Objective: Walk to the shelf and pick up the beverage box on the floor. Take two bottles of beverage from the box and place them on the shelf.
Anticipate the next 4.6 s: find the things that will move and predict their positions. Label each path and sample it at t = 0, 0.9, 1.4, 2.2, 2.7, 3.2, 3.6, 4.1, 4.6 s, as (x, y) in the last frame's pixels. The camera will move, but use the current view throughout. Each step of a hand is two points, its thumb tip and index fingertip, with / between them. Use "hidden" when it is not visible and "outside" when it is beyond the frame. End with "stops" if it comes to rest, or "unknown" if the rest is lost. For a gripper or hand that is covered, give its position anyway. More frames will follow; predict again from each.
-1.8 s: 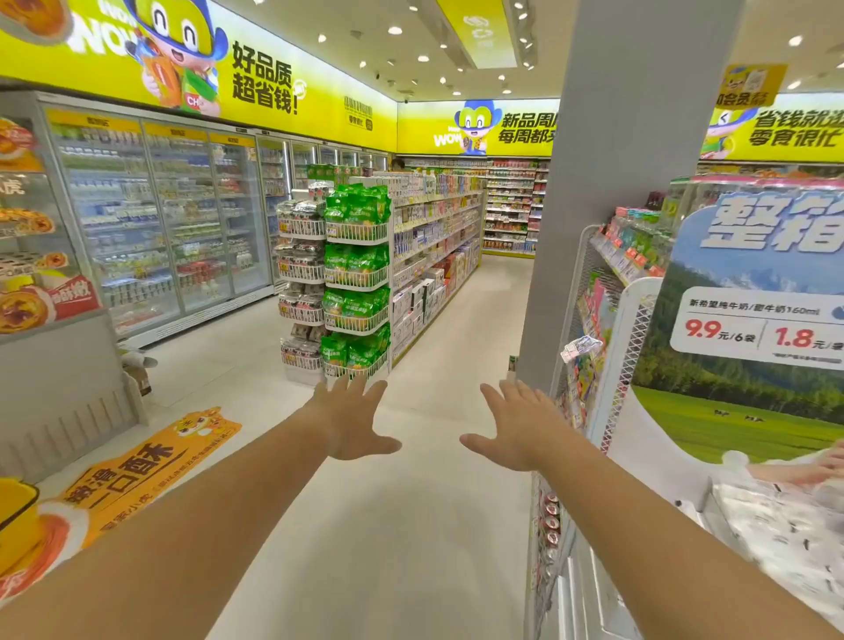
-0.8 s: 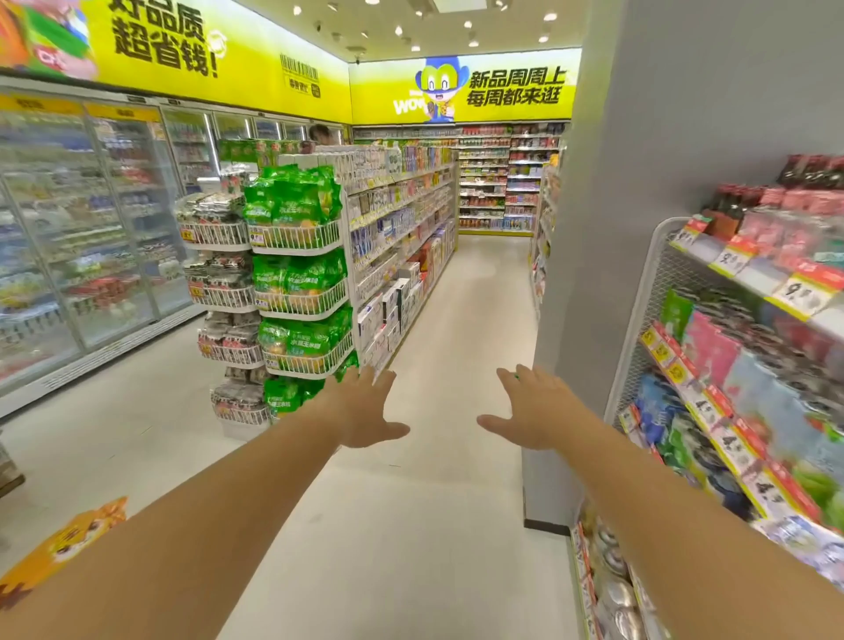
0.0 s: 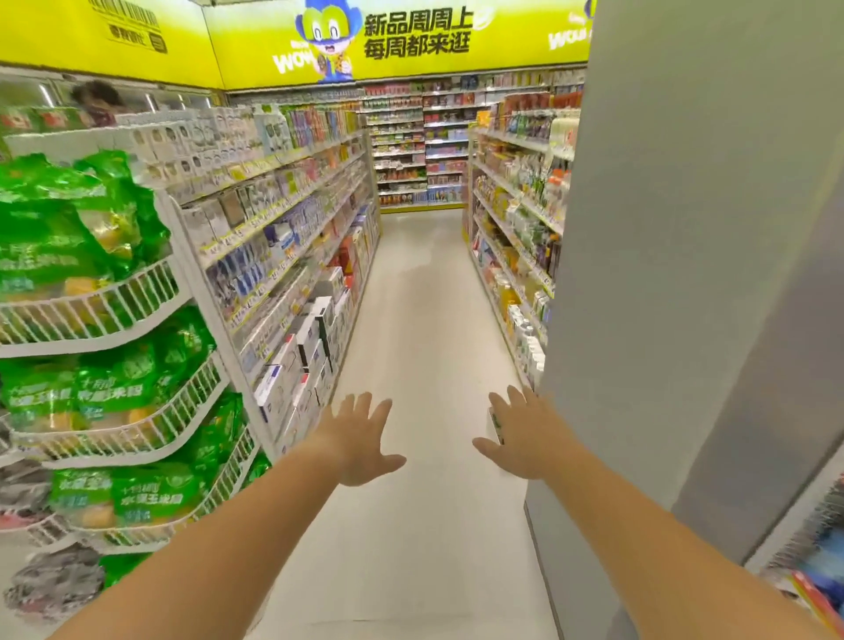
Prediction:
green-capped Starbucks coffee bottle: hidden (513, 411) (513, 411) (513, 411) (515, 419) (513, 411) (522, 386) (535, 325) (580, 294)
green-capped Starbucks coffee bottle: hidden (508, 426) (508, 426) (508, 426) (508, 428) (510, 423) (521, 400) (533, 328) (591, 304)
left hand: (404, 450)/(388, 391) (444, 300)/(455, 284) (484, 319)/(502, 311) (508, 401)/(518, 401) (509, 418)/(518, 418) (510, 413)/(516, 411) (519, 387)/(529, 386) (533, 324)/(544, 324) (582, 286)/(588, 286)
right hand: (477, 433)/(494, 386) (471, 306)/(493, 297) (498, 332)/(517, 337) (506, 416)/(518, 424) (503, 432)/(512, 428) (505, 426)/(518, 424) (517, 405)/(529, 402) (531, 329)/(547, 332) (594, 298)/(604, 294)

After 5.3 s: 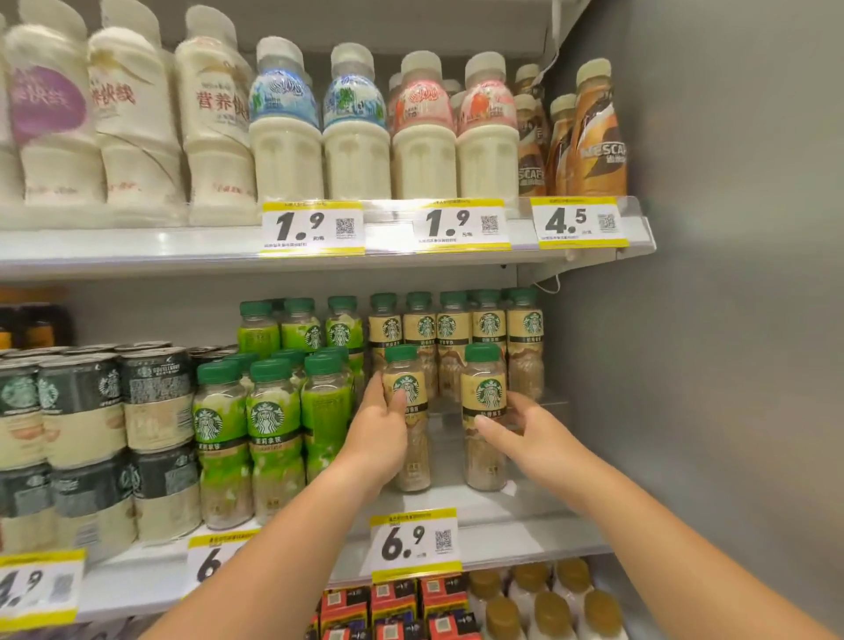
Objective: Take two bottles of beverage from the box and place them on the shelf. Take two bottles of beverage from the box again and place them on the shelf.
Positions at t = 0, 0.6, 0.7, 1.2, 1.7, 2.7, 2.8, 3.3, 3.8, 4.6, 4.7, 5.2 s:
green-capped Starbucks coffee bottle: (406, 420) (406, 414) (396, 412) (390, 405) stops
green-capped Starbucks coffee bottle: (484, 417) (477, 415) (470, 414) (432, 406) stops
left hand: (400, 385)/(382, 364) (433, 449)/(399, 433) (419, 447)/(377, 428) (414, 443)/(382, 436) (408, 448)/(371, 432) outside/(348, 545) outside/(347, 609) outside outside outside outside outside
right hand: (473, 416)/(483, 388) (472, 462)/(475, 431) (466, 461)/(472, 429) (430, 449)/(441, 424) (429, 449)/(442, 422) (416, 634)/(466, 539) outside/(474, 623) outside outside outside outside outside

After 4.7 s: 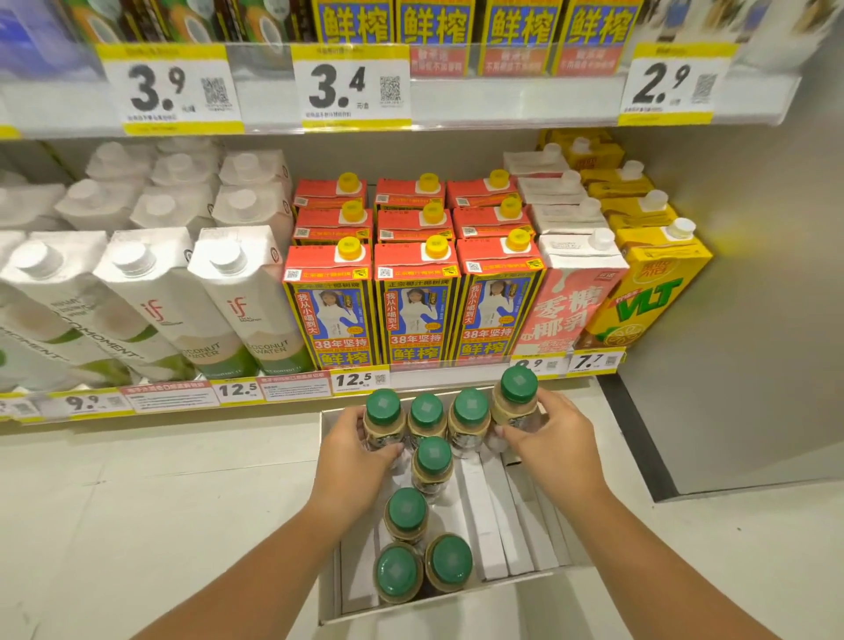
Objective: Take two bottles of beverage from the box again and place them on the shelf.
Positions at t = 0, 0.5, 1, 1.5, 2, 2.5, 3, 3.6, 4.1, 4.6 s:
green-capped Starbucks coffee bottle: (384, 426) (402, 302) hidden hidden hidden outside outside outside outside outside
green-capped Starbucks coffee bottle: (514, 406) (580, 334) hidden hidden outside outside outside outside outside outside
left hand: (400, 448)/(384, 416) (419, 340)/(403, 279) unknown
right hand: (498, 433)/(508, 398) (561, 361)/(588, 306) unknown

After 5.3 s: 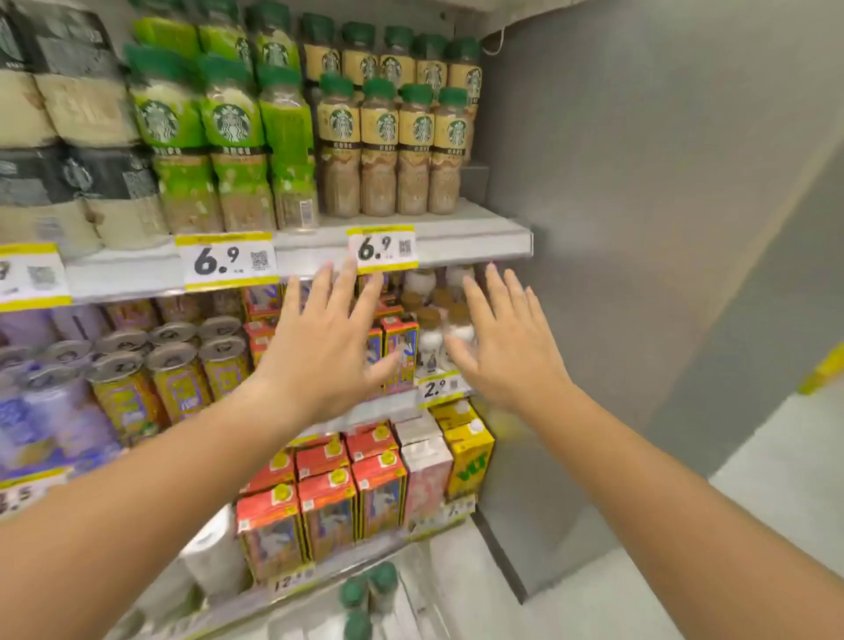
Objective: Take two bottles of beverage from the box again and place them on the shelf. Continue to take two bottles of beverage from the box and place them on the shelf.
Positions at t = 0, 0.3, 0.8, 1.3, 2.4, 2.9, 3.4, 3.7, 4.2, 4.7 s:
green-capped Starbucks coffee bottle: hidden outside outside outside (304, 608) (288, 481) (352, 106) (375, 92) (370, 144) (371, 139)
green-capped Starbucks coffee bottle: (382, 589) (382, 589) (382, 589) (382, 595) (400, 540) (414, 419) (494, 178) (505, 122) (487, 159) (489, 158)
left hand: (400, 352)/(367, 280) (371, 485)/(354, 407) (331, 625)/(317, 588) outside (306, 594)/(312, 573) (328, 493)/(327, 430) (386, 142)/(372, 93) (395, 117)/(356, 67) (379, 156)/(331, 106) (377, 156)/(356, 136)
right hand: (449, 335)/(471, 287) (432, 467)/(454, 410) (406, 622)/(418, 577) (382, 629)/(388, 594) (392, 556)/(397, 523) (407, 437)/(409, 407) (482, 188)/(486, 164) (492, 118)/(510, 97) (476, 160)/(489, 142) (476, 170)/(492, 146)

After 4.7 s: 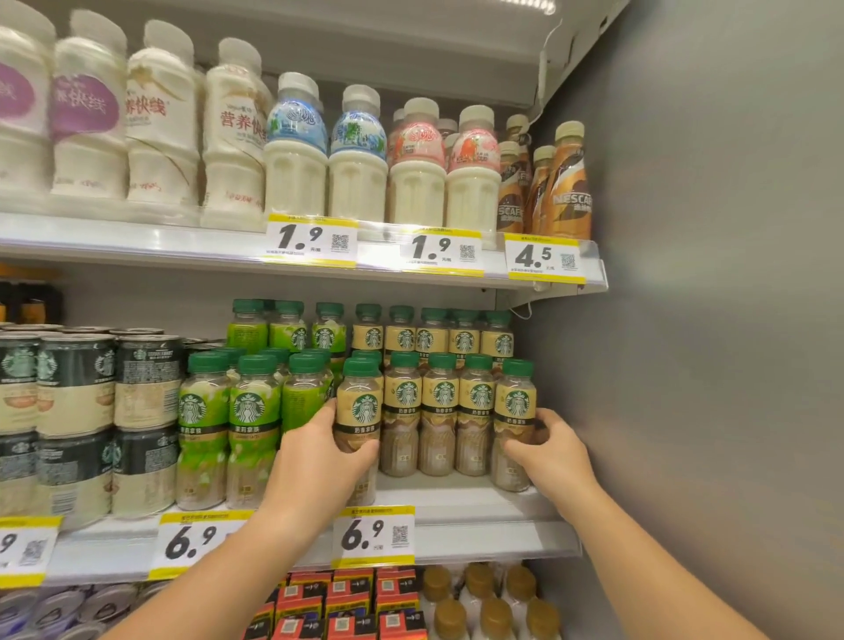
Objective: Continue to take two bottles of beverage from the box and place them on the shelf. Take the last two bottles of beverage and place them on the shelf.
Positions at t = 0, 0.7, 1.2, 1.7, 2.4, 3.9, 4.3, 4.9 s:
green-capped Starbucks coffee bottle: (357, 429) (357, 427) (359, 423) (358, 423) (356, 411) stops
left hand: (376, 434)/(359, 414) (374, 457)/(342, 480) (375, 452)/(348, 474) (372, 455)/(340, 478) (350, 524)/(320, 445) outside outside outside
right hand: (501, 437)/(519, 412) (505, 434)/(513, 417) (503, 429)/(510, 418) (504, 431)/(511, 418) (446, 483)/(491, 427) outside outside outside

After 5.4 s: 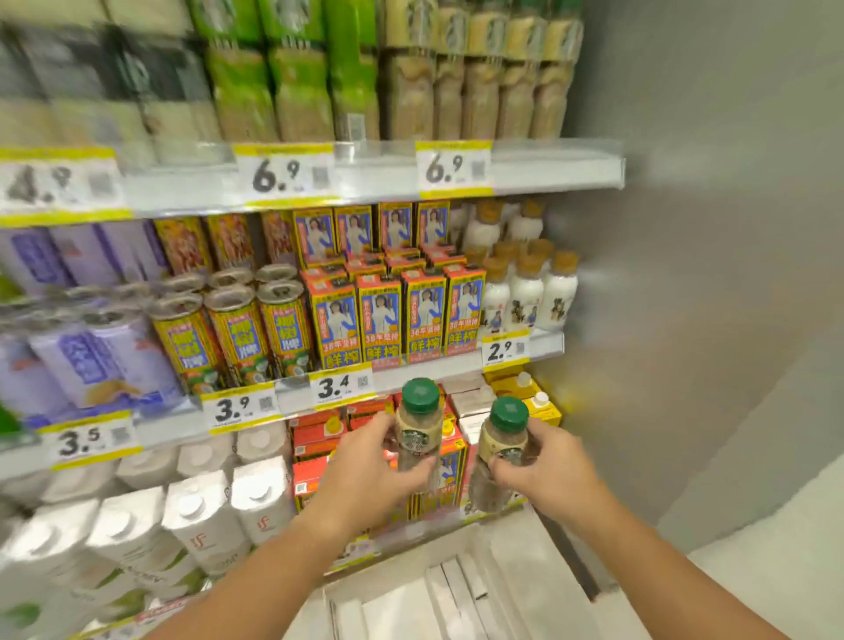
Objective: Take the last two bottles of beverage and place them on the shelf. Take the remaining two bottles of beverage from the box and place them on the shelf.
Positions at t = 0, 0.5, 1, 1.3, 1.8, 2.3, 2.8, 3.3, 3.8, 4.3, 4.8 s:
green-capped Starbucks coffee bottle: (418, 435) (433, 93) (474, 21) (459, 79) (445, 89) (441, 92) (439, 89) (445, 96) (445, 96) (445, 96) hidden
green-capped Starbucks coffee bottle: (500, 455) (586, 135) (575, 44) (523, 81) (511, 86) (489, 90) (479, 93) (488, 96) (488, 96) (488, 96) hidden
left hand: (436, 463)/(417, 436) (466, 90)/(438, 80) outside (503, 58)/(475, 59) (497, 76)/(448, 77) (481, 94)/(455, 114) (482, 94)/(466, 99) (489, 119)/(440, 96) (453, 263)/(410, 187) (416, 481)/(393, 410) outside
right hand: (492, 468)/(495, 445) (584, 100)/(584, 102) outside (537, 25)/(554, 13) (521, 100)/(526, 91) (489, 103)/(505, 98) (485, 102)/(504, 93) (514, 110)/(532, 83) (529, 223)/(549, 164) (475, 450)/(499, 394) outside/(460, 596)

